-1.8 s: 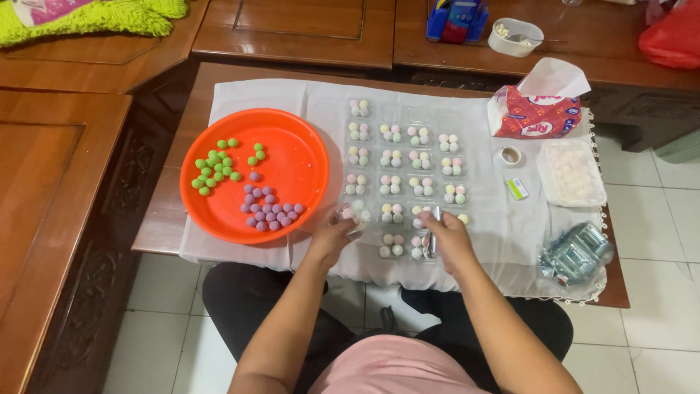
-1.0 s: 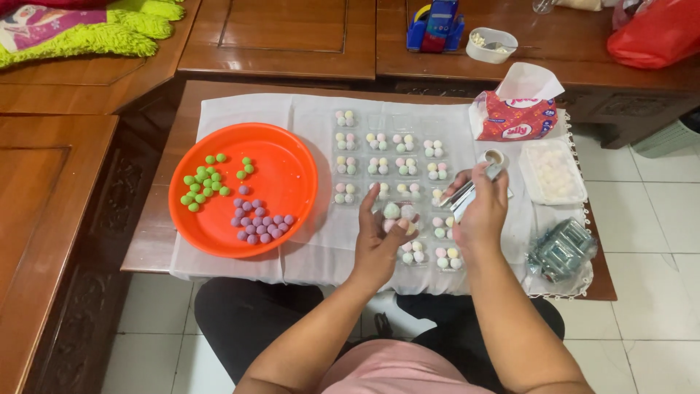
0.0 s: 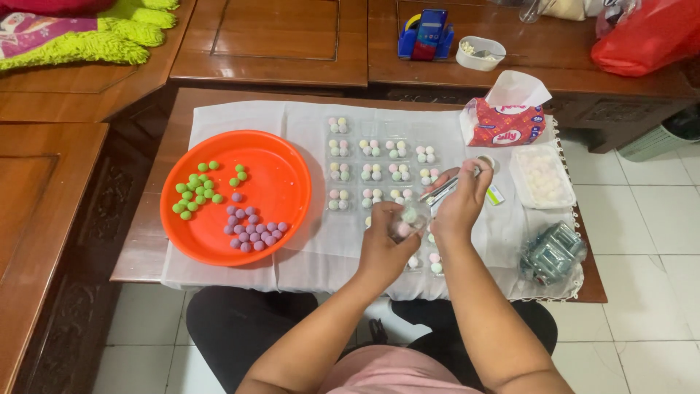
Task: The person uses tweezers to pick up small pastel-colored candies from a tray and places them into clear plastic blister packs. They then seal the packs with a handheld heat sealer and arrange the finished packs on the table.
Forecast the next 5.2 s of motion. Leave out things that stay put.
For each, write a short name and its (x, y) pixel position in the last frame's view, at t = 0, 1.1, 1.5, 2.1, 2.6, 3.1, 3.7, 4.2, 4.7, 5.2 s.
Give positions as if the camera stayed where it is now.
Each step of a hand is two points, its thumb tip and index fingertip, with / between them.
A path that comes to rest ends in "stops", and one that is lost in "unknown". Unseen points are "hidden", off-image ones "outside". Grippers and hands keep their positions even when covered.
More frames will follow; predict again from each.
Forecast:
metal stapler: (446, 187) (435, 199) (455, 193) (456, 198) (455, 207) (458, 214) (455, 209) (432, 218) (434, 209) (433, 210)
clear plastic pack of pastel candies: (410, 219) (411, 225) (406, 222) (422, 226) (376, 228) (337, 236) (338, 229) (338, 222) stops
left hand: (422, 237)/(403, 210) (411, 248)/(407, 211) (417, 230)/(395, 212) (433, 227)/(435, 201) (379, 249)/(368, 223) (339, 250)/(339, 232) (344, 239)/(348, 216) (376, 123)/(371, 109) (372, 139)/(376, 123) (367, 147)/(367, 135)
right hand: (475, 163)/(471, 161) (463, 171)/(455, 171) (476, 173)/(488, 168) (493, 175)/(488, 171) (476, 187)/(476, 186) (479, 192)/(481, 191) (474, 186)/(476, 185) (434, 202)/(428, 200) (437, 190)/(432, 192) (437, 191)/(431, 191)

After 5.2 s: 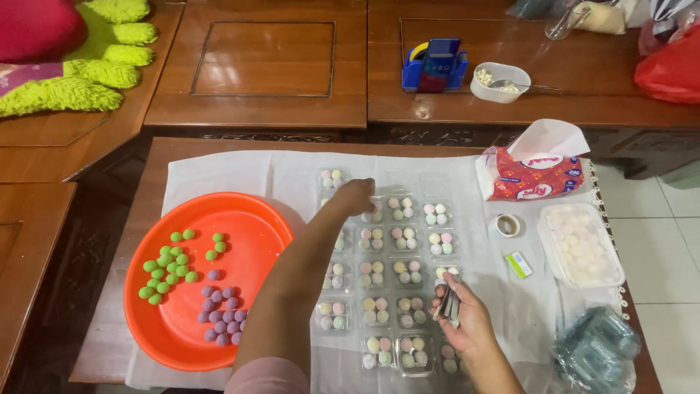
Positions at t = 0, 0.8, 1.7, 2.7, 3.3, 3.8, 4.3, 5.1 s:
metal stapler: (448, 302) (449, 322) (469, 376) (476, 306) (460, 308) (412, 314) (402, 341) (346, 331)
clear plastic pack of pastel candies: (372, 209) (399, 317) (416, 347) (398, 327) (319, 332) (323, 352) (316, 344) (316, 344)
left hand: (369, 211)/(369, 195) (402, 342)/(384, 294) (434, 385)/(413, 346) (402, 354)/(385, 310) (325, 349)/(298, 326) (339, 369)/(318, 335) (393, 366)/(394, 372) (325, 305)/(355, 312)
right hand: (452, 279)/(445, 275) (432, 313)/(436, 313) (505, 356)/(516, 344) (511, 285)/(515, 278) (468, 285)/(467, 288) (407, 329)/(410, 309) (412, 340)/(408, 334) (359, 391)/(368, 369)

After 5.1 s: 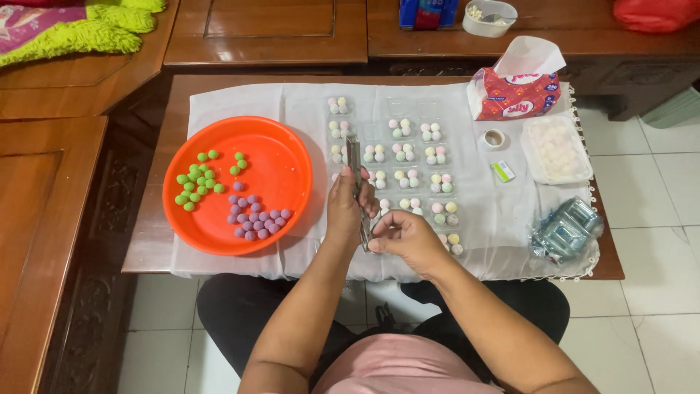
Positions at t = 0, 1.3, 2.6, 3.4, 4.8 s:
metal stapler: (358, 195) (380, 224) (364, 217) (357, 220) (371, 219)
small green and white staple box: (503, 172) (494, 153) (397, 201) (388, 204) (394, 203)
left hand: (340, 166)/(365, 175) (390, 198)/(398, 205) (379, 208)/(374, 211) (374, 210)/(367, 216) (392, 209)/(381, 223)
right hand: (369, 246)/(376, 233) (496, 167)/(506, 156) (408, 217)/(411, 191) (413, 218)/(413, 193) (420, 202)/(415, 194)

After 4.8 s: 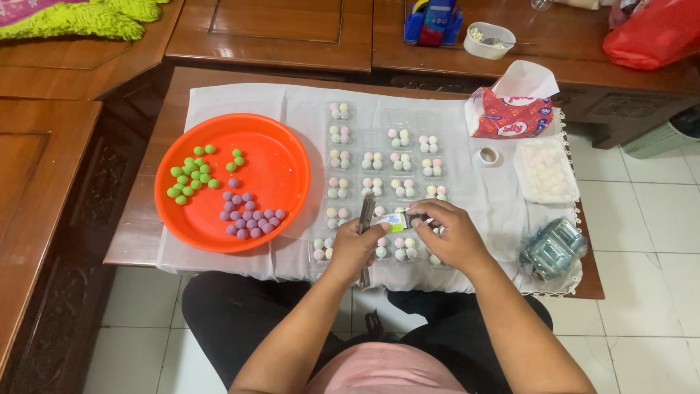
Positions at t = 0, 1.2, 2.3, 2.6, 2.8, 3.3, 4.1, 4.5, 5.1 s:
metal stapler: (365, 235) (376, 239) (357, 235) (357, 230) (360, 228) (367, 231) (368, 224) (379, 219) (398, 246)
small green and white staple box: (392, 222) (402, 224) (499, 188) stops
strip of staples: hidden (423, 220) (429, 225) (387, 230) (385, 237) (376, 249) hidden hidden hidden
left hand: (387, 226)/(375, 239) (392, 223)/(384, 244) (362, 214)/(369, 216) (363, 214)/(365, 209) (363, 211)/(366, 204) (374, 213)/(376, 205) (373, 201)/(375, 193) (390, 216)/(397, 204) (408, 254)/(409, 210)
right hand: (416, 222)/(411, 214) (425, 221)/(426, 218) (434, 230)/(424, 221) (385, 245)/(383, 216) (380, 248)/(380, 231) (384, 252)/(380, 249) (387, 243)/(383, 243) (400, 235)/(381, 233) (415, 228)/(378, 248)

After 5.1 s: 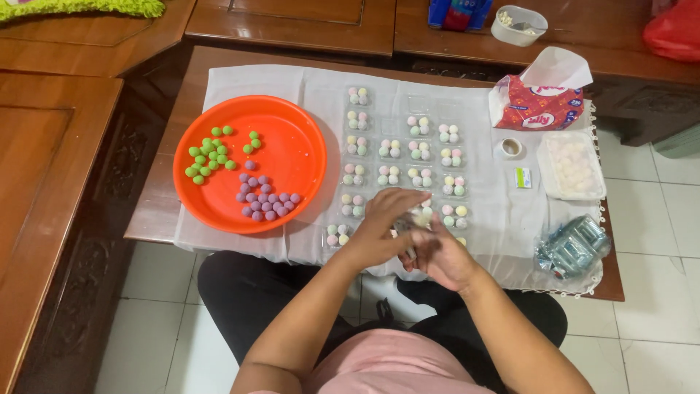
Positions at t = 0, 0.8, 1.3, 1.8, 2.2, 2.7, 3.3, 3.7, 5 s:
metal stapler: (416, 232) (431, 220) (429, 228) (410, 223) (449, 210) (458, 213) (487, 203) (487, 204) (482, 196)
clear plastic pack of pastel candies: (337, 234) (337, 234) (338, 235) (371, 225) (407, 211) (414, 213) (422, 222) (434, 227) (445, 229)
left hand: (427, 239)/(430, 194) (306, 242)/(307, 245) (341, 241)/(324, 240) (374, 231)/(359, 212) (412, 210)/(402, 183) (420, 215)/(392, 180) (425, 222)/(409, 195) (442, 231)/(428, 203) (442, 246)/(431, 214)
right hand: (434, 214)/(395, 233) (424, 233)/(416, 213) (421, 235)/(411, 221) (392, 228)/(393, 225) (425, 214)/(426, 215) (434, 217)/(435, 216) (479, 198)/(504, 182) (480, 197)/(518, 181) (507, 178)/(512, 171)

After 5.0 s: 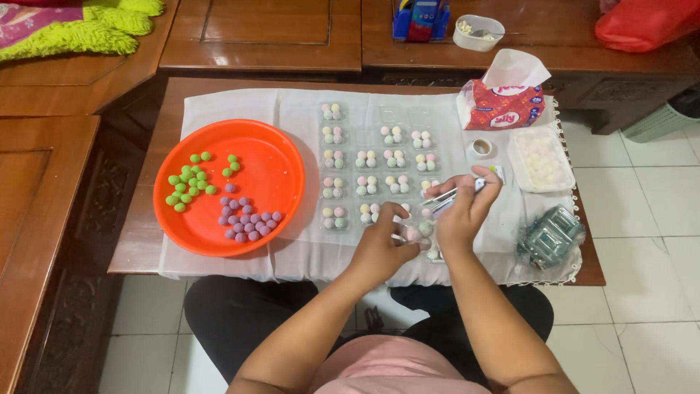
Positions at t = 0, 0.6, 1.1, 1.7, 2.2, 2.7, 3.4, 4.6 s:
metal stapler: (451, 196) (442, 196) (450, 191) (445, 191) (394, 177) hidden hidden (443, 145)
clear plastic pack of pastel candies: (413, 231) (412, 227) (408, 216) (418, 216) (373, 162) (356, 104) stops
left hand: (418, 248)/(405, 218) (413, 249)/(403, 210) (416, 224)/(399, 190) (426, 226)/(414, 191) (374, 162)/(364, 165) (361, 137)/(363, 129) (361, 129)/(363, 129) (351, 134)/(354, 127)
right hand: (471, 177)/(475, 170) (464, 168)/(464, 167) (474, 170)/(477, 165) (482, 159)/(473, 156) (379, 161)/(389, 158) (363, 106)/(369, 97) (355, 102)/(365, 90) (424, 138)/(436, 125)

